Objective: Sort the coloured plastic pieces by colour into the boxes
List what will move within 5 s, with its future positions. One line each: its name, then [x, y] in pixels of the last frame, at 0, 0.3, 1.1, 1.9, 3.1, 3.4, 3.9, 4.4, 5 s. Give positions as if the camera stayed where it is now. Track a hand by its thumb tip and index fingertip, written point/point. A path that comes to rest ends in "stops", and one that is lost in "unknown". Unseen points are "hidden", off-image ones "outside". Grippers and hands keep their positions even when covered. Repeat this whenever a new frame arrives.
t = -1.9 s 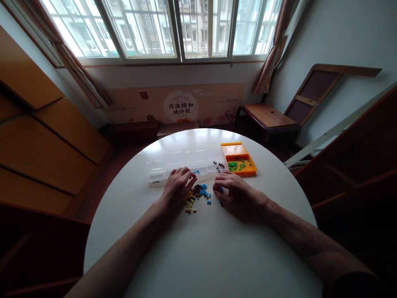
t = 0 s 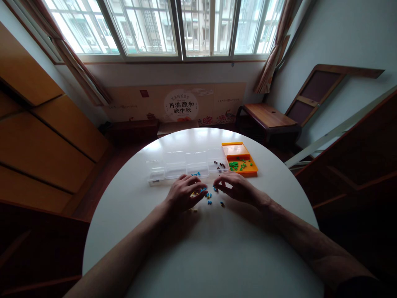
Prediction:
small blue plastic piece: [216, 190] [209, 188] [192, 173] hidden hidden hidden hidden hidden hidden
small blue plastic piece: hidden hidden [216, 187] [210, 186] [194, 174] hidden hidden hidden hidden
small blue plastic piece: hidden hidden [215, 190] [215, 190] [215, 190] [215, 190] [215, 189] [210, 187] [201, 179]
left hand: [206, 191]/[205, 189] [206, 190]/[207, 189] [191, 173]/[192, 172] [209, 192]/[209, 188] [194, 175]/[194, 175] [202, 185]/[202, 184] [201, 186]/[202, 186] [208, 193]/[207, 189] [200, 180]/[201, 180]

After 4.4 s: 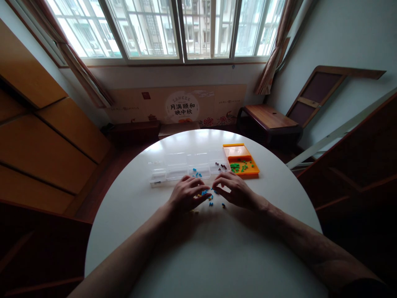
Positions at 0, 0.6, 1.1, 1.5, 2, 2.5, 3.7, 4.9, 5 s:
small blue plastic piece: [212, 188] [203, 180] [199, 176] hidden hidden hidden hidden hidden hidden
small blue plastic piece: hidden hidden [216, 192] [215, 189] [212, 190] [194, 175] hidden hidden hidden
left hand: [210, 194]/[209, 190] [202, 182]/[203, 181] [198, 179]/[199, 178] [206, 191]/[207, 188] [209, 192]/[210, 192] [193, 175]/[194, 174] [203, 188]/[204, 187] [194, 175]/[196, 176] [195, 176]/[196, 176]
right hand: [215, 188]/[215, 190] [216, 191]/[216, 188] [216, 191]/[217, 192] [215, 189]/[217, 190] [214, 191]/[215, 191] [221, 196]/[221, 195] [222, 190]/[222, 192] stops

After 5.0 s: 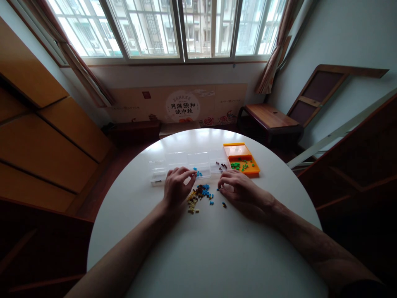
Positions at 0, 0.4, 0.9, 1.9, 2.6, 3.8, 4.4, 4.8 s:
small blue plastic piece: hidden hidden hidden [212, 194] [210, 191] [198, 176] hidden hidden
left hand: [195, 174]/[197, 175] [196, 175]/[197, 176] [209, 195]/[209, 191] [196, 175]/[196, 176] [209, 192]/[207, 189] [197, 175]/[197, 178] stops
right hand: [222, 190]/[220, 190] [223, 189]/[219, 188] [217, 187]/[218, 187] [216, 196]/[213, 195] [214, 193]/[214, 194] [215, 199]/[207, 198] [214, 195]/[208, 195] [214, 194]/[211, 196]

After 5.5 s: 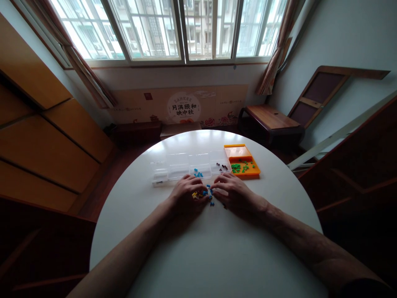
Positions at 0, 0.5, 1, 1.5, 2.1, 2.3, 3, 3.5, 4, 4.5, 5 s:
left hand: [208, 196]/[206, 193] [209, 195]/[208, 193] [208, 196]/[208, 193] [207, 195]/[207, 194] [205, 196]/[206, 194] [206, 196]/[206, 193] [202, 185]/[201, 185] [196, 179]/[196, 181] [193, 201]/[195, 199] stops
right hand: [214, 193]/[211, 190] [213, 193]/[213, 192] [213, 194]/[212, 193] [211, 193]/[209, 192] [211, 193]/[211, 193] [213, 191]/[212, 192] [212, 192]/[211, 190] [210, 199]/[206, 199] [212, 195]/[212, 197] [213, 195]/[212, 196] [218, 178]/[218, 181]

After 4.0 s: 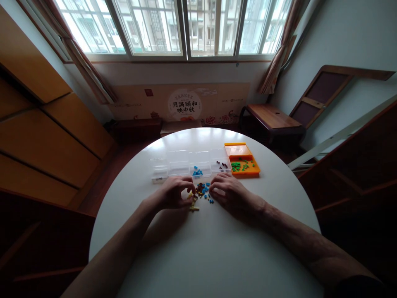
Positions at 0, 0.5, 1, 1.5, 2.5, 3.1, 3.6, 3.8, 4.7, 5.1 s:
small brown plastic piece: hidden hidden [217, 176] [222, 176] [227, 167] hidden hidden hidden hidden hidden
small brown plastic piece: hidden hidden hidden [229, 186] [229, 186] [229, 186] [229, 183] [229, 182] [220, 172] hidden
right hand: [211, 192]/[211, 195] [212, 193]/[211, 194] [218, 176]/[217, 179] [228, 168]/[225, 169] [229, 168]/[225, 166] [227, 174]/[225, 175] [230, 184]/[232, 186] [232, 185]/[232, 186] [224, 175]/[221, 175] [221, 180]/[218, 181]

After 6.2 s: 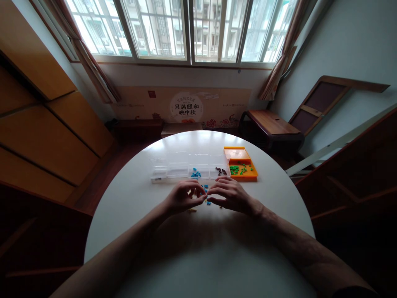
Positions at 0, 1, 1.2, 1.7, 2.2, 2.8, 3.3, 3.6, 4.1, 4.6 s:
small brown plastic piece: [207, 196] [223, 170] hidden hidden hidden hidden hidden hidden hidden hidden
small brown plastic piece: hidden hidden hidden [191, 196] [204, 192] [213, 180] [222, 171] hidden hidden hidden
left hand: [207, 196]/[205, 198] [189, 200]/[190, 200] [187, 201]/[188, 201] [190, 200]/[189, 201] [204, 193]/[202, 194] [201, 189]/[200, 189] [191, 197]/[194, 198] [192, 195]/[194, 197] [190, 198]/[192, 200] [189, 200]/[188, 200]
right hand: [210, 200]/[207, 198] [226, 172]/[224, 170] [223, 175]/[221, 174] [221, 177]/[219, 177] [209, 199]/[206, 193] [216, 182]/[216, 182] [225, 173]/[224, 173] [223, 176]/[221, 175] [221, 178]/[218, 180] [220, 179]/[218, 181]

